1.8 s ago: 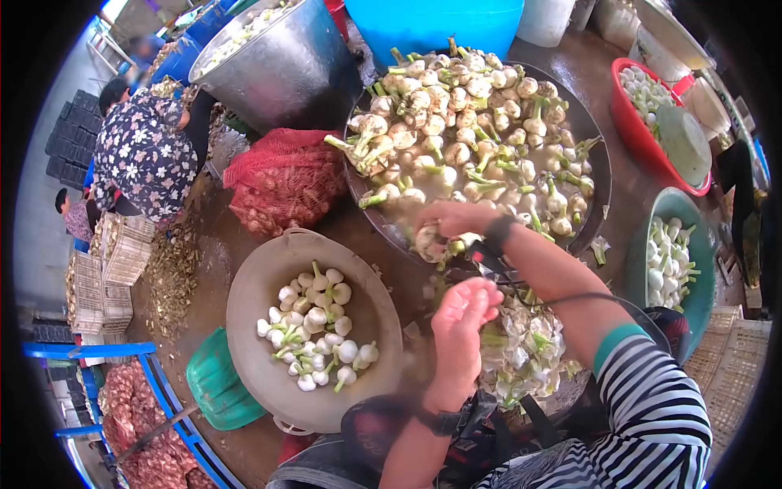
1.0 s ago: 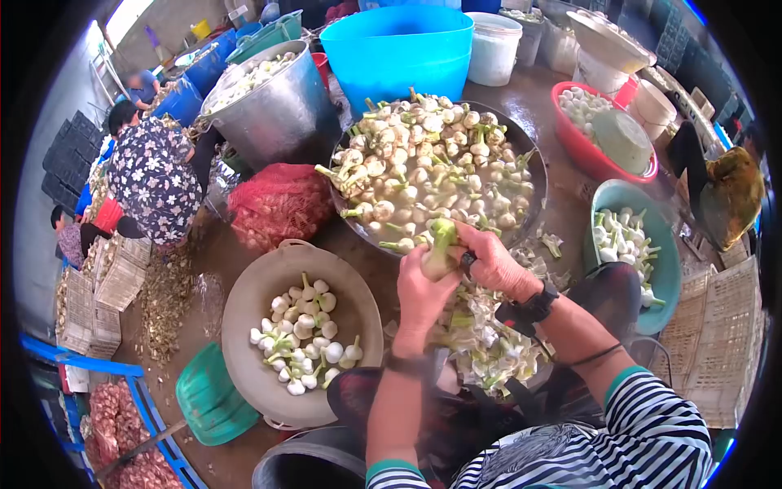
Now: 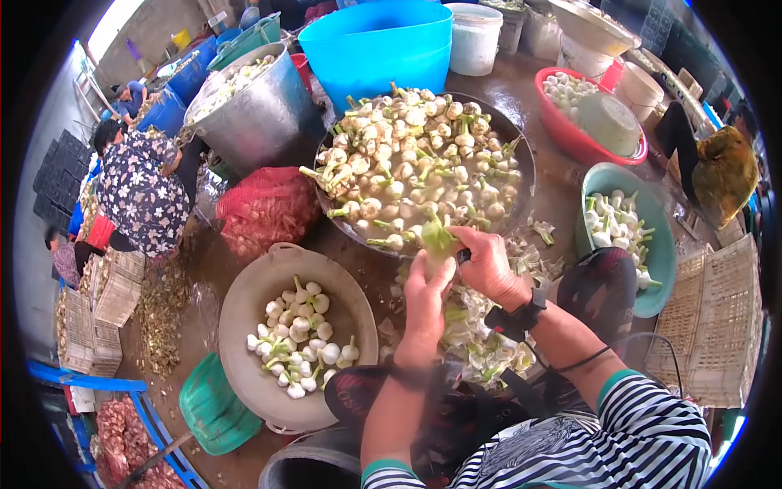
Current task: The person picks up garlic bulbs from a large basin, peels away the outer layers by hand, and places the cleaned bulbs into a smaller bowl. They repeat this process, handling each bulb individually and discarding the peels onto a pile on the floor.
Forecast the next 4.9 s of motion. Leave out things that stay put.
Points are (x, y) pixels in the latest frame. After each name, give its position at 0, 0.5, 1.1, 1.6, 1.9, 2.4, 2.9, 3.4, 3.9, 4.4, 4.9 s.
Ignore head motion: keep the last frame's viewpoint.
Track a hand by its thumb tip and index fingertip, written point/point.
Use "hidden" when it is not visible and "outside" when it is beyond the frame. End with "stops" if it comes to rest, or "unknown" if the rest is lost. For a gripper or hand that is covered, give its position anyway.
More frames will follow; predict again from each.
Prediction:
garlic bulb with green stem: (436, 254) (404, 275) (429, 275) (391, 272) (393, 268) (324, 278) (259, 316) stops
garlic bulb with green stem: hidden hidden hidden hidden hidden hidden hidden (386, 230) (435, 249) (502, 250) (501, 269)
left hand: (434, 256)/(433, 247) (380, 259)/(405, 235) (428, 265)/(421, 238) (340, 266)/(368, 241) (350, 263)/(375, 240) (302, 291)/(324, 267) (396, 245)/(404, 240) (387, 239)/(383, 236) (459, 252)/(431, 229) (492, 273)/(481, 254) (506, 272)/(489, 251)
right hand: (456, 249)/(448, 230) (490, 245)/(478, 243) (461, 280)/(451, 273) (517, 263)/(493, 265) (493, 303)/(490, 289) (416, 285)/(403, 264) (370, 200)/(361, 191) (401, 235)/(387, 217) (442, 234)/(446, 198) (498, 253)/(489, 239) (526, 274)/(514, 271)

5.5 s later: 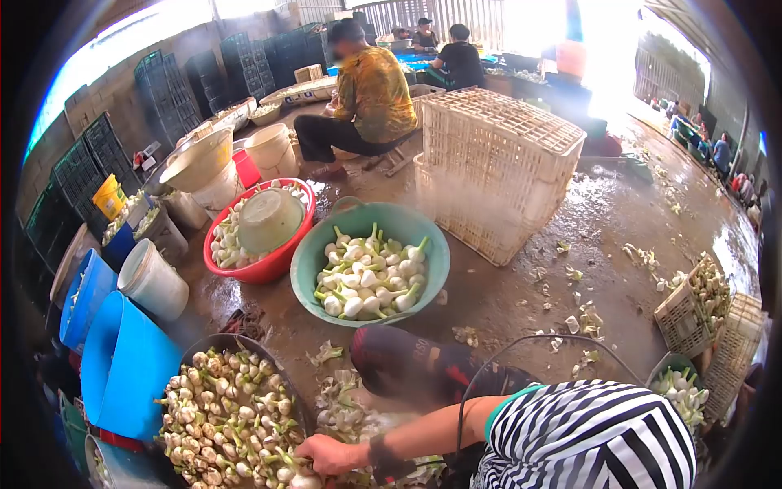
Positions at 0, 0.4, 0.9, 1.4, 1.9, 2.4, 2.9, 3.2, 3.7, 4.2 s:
garlic bulb with green stem: (305, 479) outside outside outside outside (292, 487) outside (293, 467) outside hidden
left hand: (295, 487)/(300, 474) outside/(292, 482) outside outside outside outside outside outside outside outside
right hand: (314, 469)/(308, 467) (305, 441)/(300, 443) (301, 477)/(281, 477) (308, 481)/(294, 481) (319, 473)/(307, 476) (296, 488)/(282, 479) (294, 482)/(284, 479) (285, 452)/(274, 462) outside (244, 471)/(242, 478)

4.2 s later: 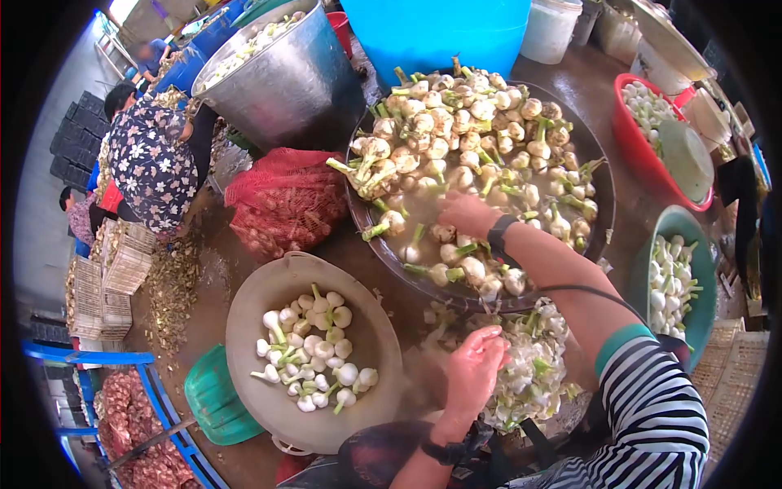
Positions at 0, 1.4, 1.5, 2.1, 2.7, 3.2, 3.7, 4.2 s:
garlic bulb with green stem: (442, 230) (489, 310) (485, 312) (486, 316) (464, 321) (466, 317) (472, 293) (470, 293)
left hand: (499, 343)/(499, 331) (497, 381)/(522, 353) (466, 364)/(529, 373) (484, 350)/(510, 343) (446, 347)/(491, 340) (445, 347)/(476, 318) (460, 352)/(471, 325) (464, 344)/(480, 322)
right hand: (453, 214)/(438, 211) (548, 365)/(542, 327) (542, 362)/(536, 328) (561, 356)/(540, 337) (539, 387)/(546, 345) (510, 398)/(511, 390) (513, 379)/(510, 367) (528, 345)/(529, 342)

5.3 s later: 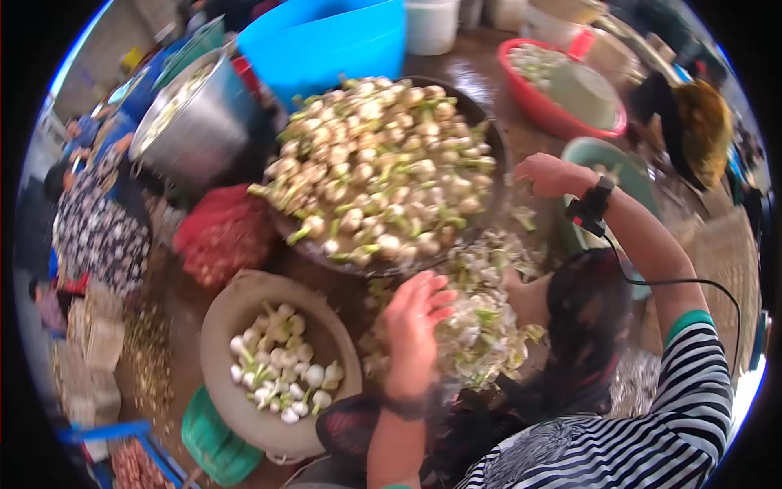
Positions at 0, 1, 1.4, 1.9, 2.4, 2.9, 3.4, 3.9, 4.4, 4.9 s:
garlic bulb with long green stem: hidden (383, 266) (445, 267) (450, 240) (453, 229) (456, 247) (461, 263) (496, 306) (468, 268) (443, 229)
left hand: (421, 283)/(429, 274) (404, 269)/(371, 253) (478, 267)/(426, 242) (405, 230)/(459, 229) (459, 216)/(456, 210) (432, 220)/(467, 217) (456, 245)/(456, 242) (491, 280)/(497, 304) (462, 235)/(475, 230) (434, 224)/(434, 231)
right hand: (523, 198)/(512, 180) (382, 225)/(389, 235) (444, 244)/(451, 242) (483, 216)/(470, 203) (464, 226)/(460, 214) (494, 192)/(485, 193) (491, 235)/(457, 215) (501, 268)/(484, 266) (489, 242)/(476, 246) (476, 243)/(473, 232)

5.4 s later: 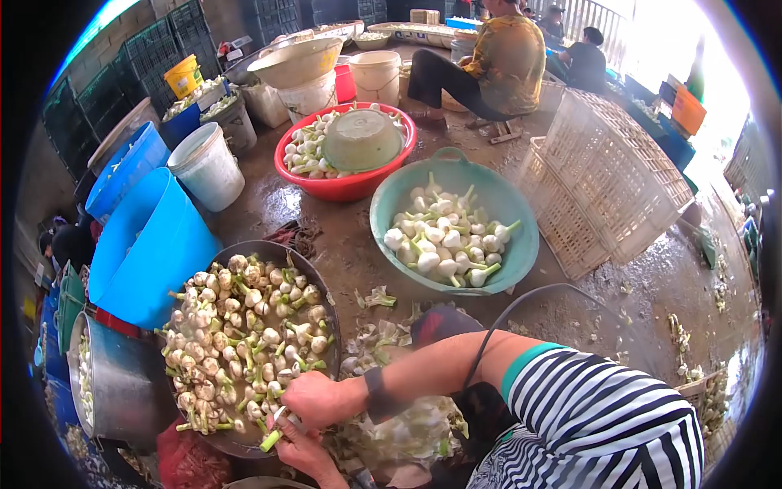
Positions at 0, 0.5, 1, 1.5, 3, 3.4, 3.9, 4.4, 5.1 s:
garlic bulb with long green stem: (287, 419) (292, 420) (284, 408) (293, 421) (291, 422) (289, 389) stops
garlic bulb with green stem: hidden hidden hidden hidden hidden (301, 303) (308, 305) (297, 296) (297, 428)
left hand: (278, 418)/(271, 412) (283, 422)/(285, 406) (247, 441)/(252, 408) (256, 437)/(269, 409) (258, 421)/(266, 414) (268, 416)/(275, 410) (288, 423)/(294, 415) (297, 413)/(297, 405) (317, 417)/(278, 417)
right hand: (313, 419)/(308, 410) (304, 416)/(294, 413) (335, 394)/(328, 399) (313, 384)/(290, 387) (305, 304)/(296, 300) (297, 303)/(295, 300) (312, 305)/(305, 298) (305, 297)/(308, 295) (283, 426)/(281, 404)

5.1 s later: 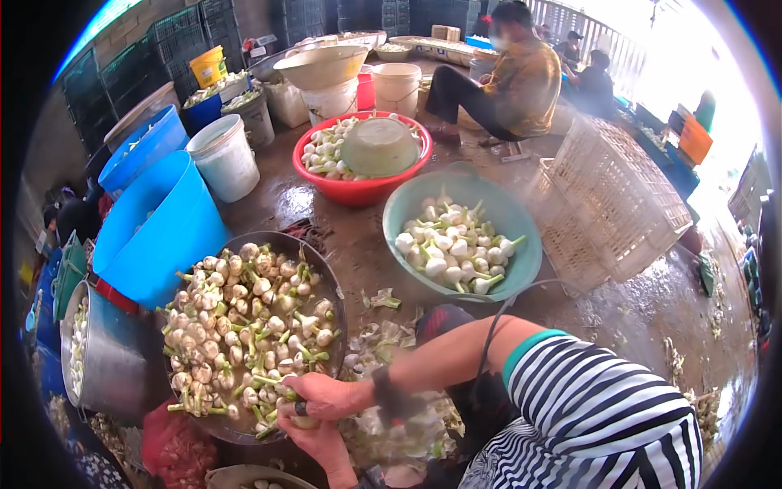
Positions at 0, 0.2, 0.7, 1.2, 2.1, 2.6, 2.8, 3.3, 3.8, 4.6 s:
garlic bulb with green stem: (302, 414) (302, 414) (296, 404) (298, 421) (284, 445) (303, 414) (304, 417) (309, 422) (300, 410) (284, 411)
left hand: (323, 405)/(283, 402) (323, 408)/(286, 401) (312, 397)/(275, 395) (273, 422)/(305, 402) (268, 437)/(275, 412) (280, 404)/(294, 404) (282, 406)/(294, 405) (283, 428)/(284, 401) (271, 412)/(285, 394) (263, 414)/(280, 400)
right hand: (289, 410)/(288, 390) (302, 413)/(277, 386) (303, 398)/(298, 392) (311, 390)/(310, 388) (317, 367)/(312, 365) (330, 401)/(300, 398) (329, 405)/(309, 401) (329, 383)/(322, 381) (312, 390)/(295, 391) (304, 410)/(299, 403)

